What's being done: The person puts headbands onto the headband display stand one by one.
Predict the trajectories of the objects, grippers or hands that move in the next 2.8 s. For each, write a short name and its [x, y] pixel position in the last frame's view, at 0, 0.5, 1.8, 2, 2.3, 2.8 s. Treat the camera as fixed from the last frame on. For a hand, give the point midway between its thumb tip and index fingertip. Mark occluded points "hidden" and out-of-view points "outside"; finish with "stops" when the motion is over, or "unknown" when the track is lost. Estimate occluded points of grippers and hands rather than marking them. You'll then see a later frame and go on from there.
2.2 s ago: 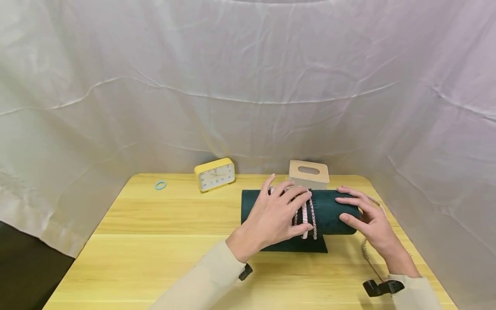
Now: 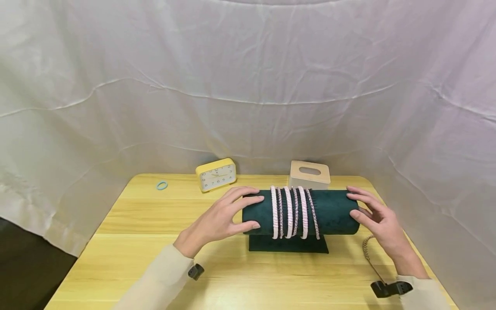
right hand: [352, 204] [371, 204] [400, 233] [401, 235] [399, 236] [398, 238]

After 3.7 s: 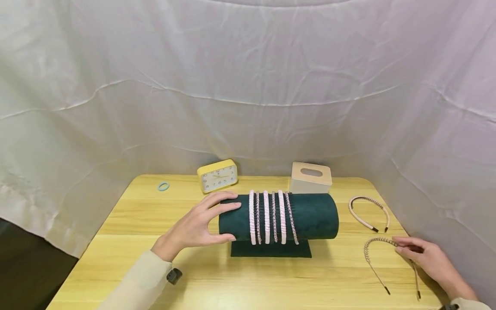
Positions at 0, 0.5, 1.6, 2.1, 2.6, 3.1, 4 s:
thin mauve braided headband: [383, 239] [380, 238] [369, 232] [368, 222] [371, 219] [371, 216] [366, 210]
right hand: [396, 244] [394, 243] [384, 241] [389, 235] [384, 231] [377, 229] [366, 222]

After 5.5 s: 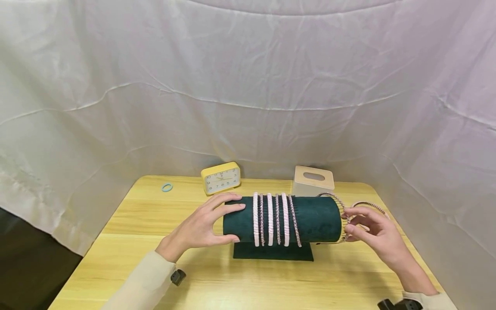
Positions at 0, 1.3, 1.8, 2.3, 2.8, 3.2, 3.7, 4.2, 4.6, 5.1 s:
thin mauve braided headband: [345, 214] [335, 217] [334, 218] [333, 218] [326, 219] [320, 219] [312, 220] stops
right hand: [347, 220] [334, 222] [340, 218] [336, 219] [328, 220] [320, 220] [312, 221] [312, 222] [313, 221] [337, 212]

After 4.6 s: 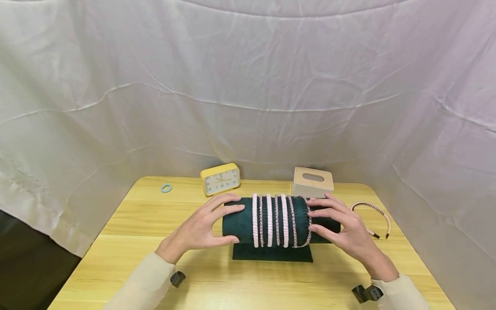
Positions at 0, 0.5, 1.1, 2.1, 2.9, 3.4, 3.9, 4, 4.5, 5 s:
pale pink toothed headband: [370, 205] [370, 205] [370, 205] [370, 205] [369, 204] [369, 205] [368, 206] [367, 206] [364, 212] [362, 219]
right hand: [312, 221] [336, 212] [373, 208] [392, 216] [383, 220] [382, 224] [386, 225] [385, 226] [384, 233] [384, 242]

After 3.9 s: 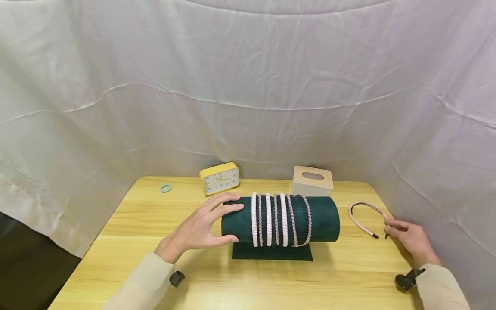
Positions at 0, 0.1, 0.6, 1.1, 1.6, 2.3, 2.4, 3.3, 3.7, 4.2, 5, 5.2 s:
pale pink toothed headband: [367, 204] [367, 205] [363, 211] [362, 218] [362, 218] [362, 218] [362, 218] [362, 218] [363, 218] [362, 218] [364, 214] [364, 213]
right hand: [385, 223] [385, 224] [384, 231] [383, 241] [383, 222] [377, 222] [376, 222] [373, 223] [373, 224] [375, 222] [379, 223] [380, 222]

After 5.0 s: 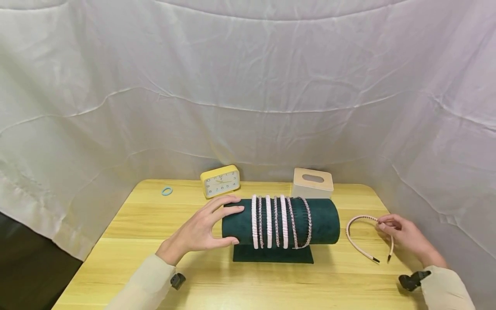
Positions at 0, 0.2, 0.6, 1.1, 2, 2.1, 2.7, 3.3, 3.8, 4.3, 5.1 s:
pale pink toothed headband: [364, 216] [364, 215] [363, 213] [362, 208] [370, 204] [368, 203] [358, 207] [351, 212] [342, 214] [341, 216] [338, 217]
right hand: [380, 224] [380, 223] [382, 222] [380, 219] [374, 218] [372, 219] [360, 226] [351, 232] [343, 233] [342, 228] [339, 226]

